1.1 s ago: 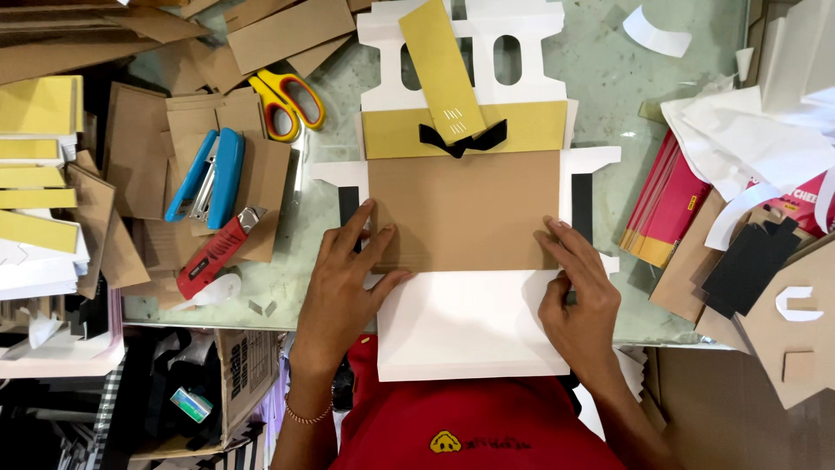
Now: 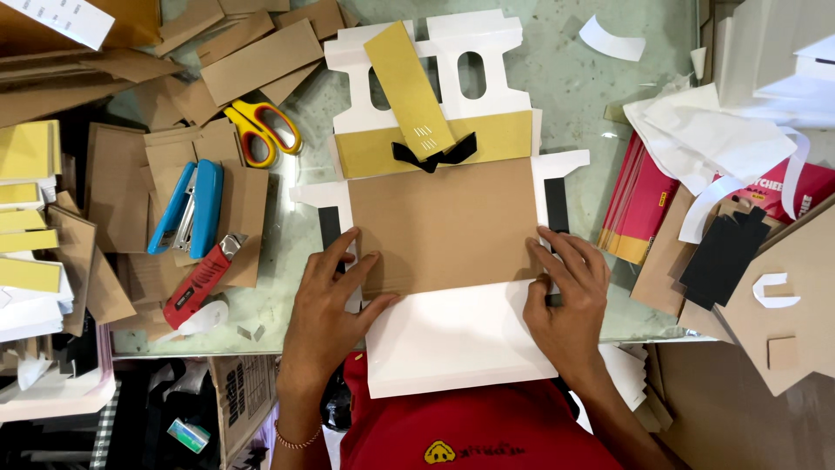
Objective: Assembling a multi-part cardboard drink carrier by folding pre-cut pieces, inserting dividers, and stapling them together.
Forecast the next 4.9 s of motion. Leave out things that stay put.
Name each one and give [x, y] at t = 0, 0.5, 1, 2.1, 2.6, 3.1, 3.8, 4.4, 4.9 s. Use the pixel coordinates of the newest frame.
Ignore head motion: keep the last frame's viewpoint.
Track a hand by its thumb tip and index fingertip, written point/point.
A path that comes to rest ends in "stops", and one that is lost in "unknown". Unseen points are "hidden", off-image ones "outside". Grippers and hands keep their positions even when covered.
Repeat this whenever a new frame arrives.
long brown cardboard strip: hidden hidden hidden hidden hidden [121, 287] [428, 229] [416, 200] [416, 200]
left hand: [397, 292]/[376, 255] [397, 290]/[376, 255] [353, 275]/[364, 248] [165, 408]/[140, 387] outside outside/[51, 365] [349, 274]/[356, 251] [552, 350]/[560, 346] [559, 338]/[564, 347]
right hand: [549, 275]/[530, 244] [569, 270]/[529, 250] [552, 264]/[527, 245] unknown

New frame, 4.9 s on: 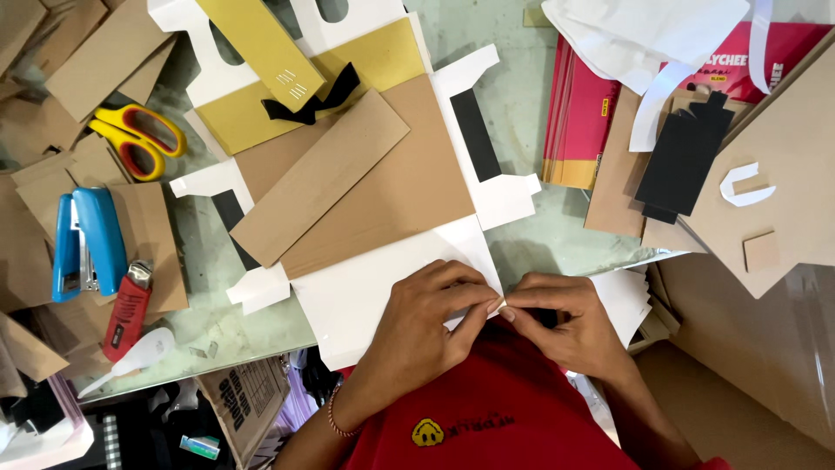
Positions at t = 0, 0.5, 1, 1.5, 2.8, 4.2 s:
thin white tape backing strip: [496, 309] [454, 293] [315, 244] hidden hidden hidden
left hand: [493, 298]/[499, 306] [470, 282]/[461, 285] [317, 293]/[321, 302] [306, 395]/[323, 390] [357, 351]/[366, 342] [327, 366]/[320, 346]
right hand: [500, 311]/[491, 305] [505, 299]/[505, 307] [529, 284]/[525, 290] [362, 391]/[338, 369] [353, 363]/[336, 356] [350, 376]/[339, 364]

